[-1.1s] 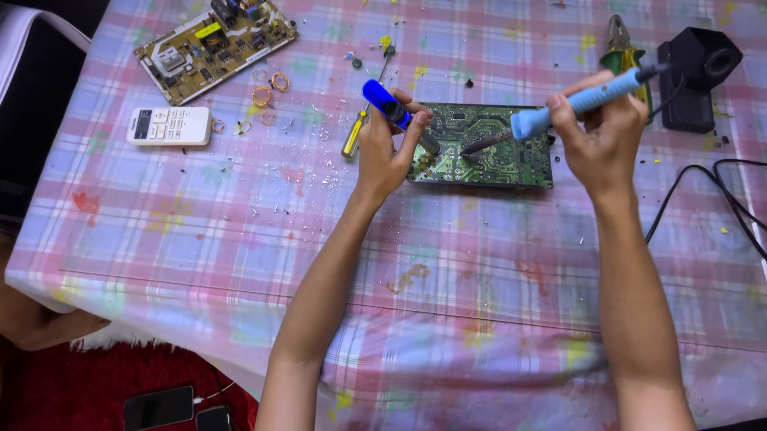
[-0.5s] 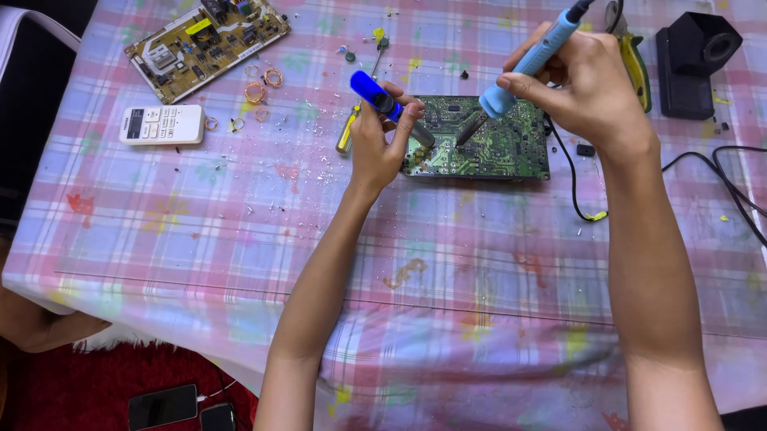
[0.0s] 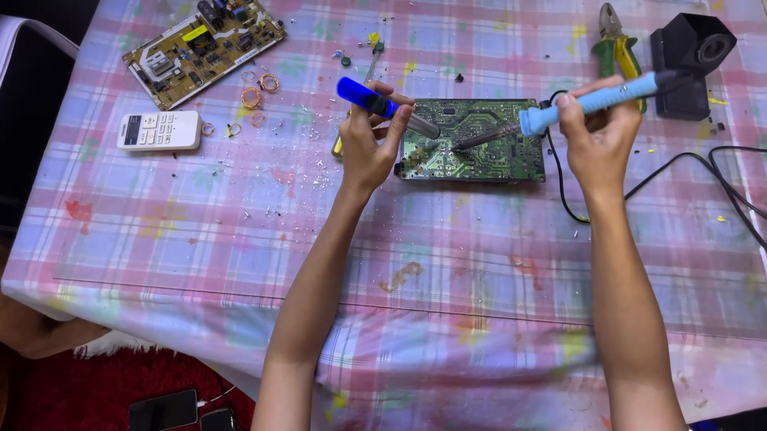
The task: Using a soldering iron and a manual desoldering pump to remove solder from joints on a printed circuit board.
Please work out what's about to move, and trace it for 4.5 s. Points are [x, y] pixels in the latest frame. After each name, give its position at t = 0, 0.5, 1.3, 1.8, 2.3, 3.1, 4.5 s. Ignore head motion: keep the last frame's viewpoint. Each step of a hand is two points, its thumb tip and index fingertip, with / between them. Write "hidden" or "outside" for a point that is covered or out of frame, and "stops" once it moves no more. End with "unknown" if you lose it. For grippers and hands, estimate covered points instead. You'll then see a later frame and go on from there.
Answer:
light blue soldering iron: [573, 109] [618, 123] [645, 123] [647, 122] [644, 121] [645, 120] [639, 107]
blue and grey desoldering pump: [388, 108] [394, 111] [390, 115] [453, 149] stops
left hand: [407, 108]/[392, 93] [417, 113]/[408, 102] [410, 115]/[395, 101] [467, 158]/[459, 141] stops
right hand: [563, 94]/[574, 98] [641, 104]/[638, 113] [670, 104]/[661, 113] [665, 100]/[657, 110] [660, 99]/[652, 110] [664, 98]/[654, 111] [653, 84]/[651, 99]

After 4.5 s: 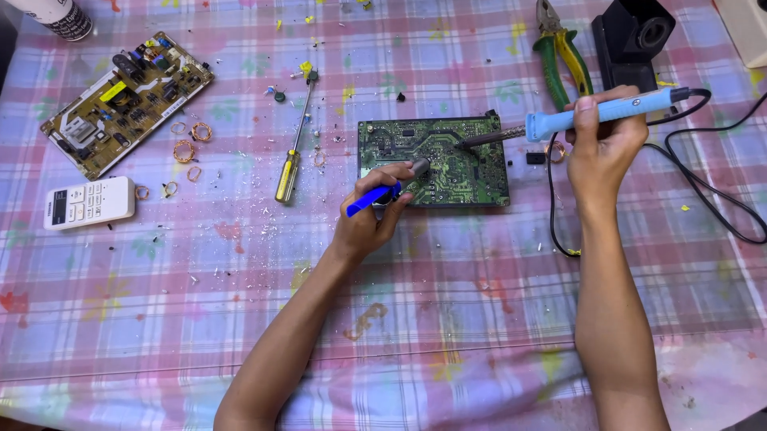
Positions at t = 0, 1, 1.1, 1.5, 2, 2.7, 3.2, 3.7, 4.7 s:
light blue soldering iron: [578, 119] [561, 126] [562, 128] [556, 129] [554, 129] [541, 135] [562, 129] [545, 135] [549, 135]
blue and grey desoldering pump: [389, 189] [385, 188] [386, 187] [385, 190] [380, 187] [360, 176] [373, 174] [357, 169] [358, 169]
left hand: [407, 197]/[393, 183] [404, 194]/[391, 181] [405, 194]/[392, 181] [404, 195]/[393, 185] [402, 195]/[388, 181] [384, 180]/[369, 163] [392, 182]/[378, 165] [371, 172]/[353, 159] [375, 174]/[357, 156]
right hand: [587, 95]/[589, 108] [578, 108]/[577, 116] [578, 109]/[576, 117] [572, 108]/[568, 119] [573, 111]/[572, 120] [556, 116]/[554, 129] [587, 110]/[584, 122] [569, 111]/[566, 125] [575, 111]/[573, 124]

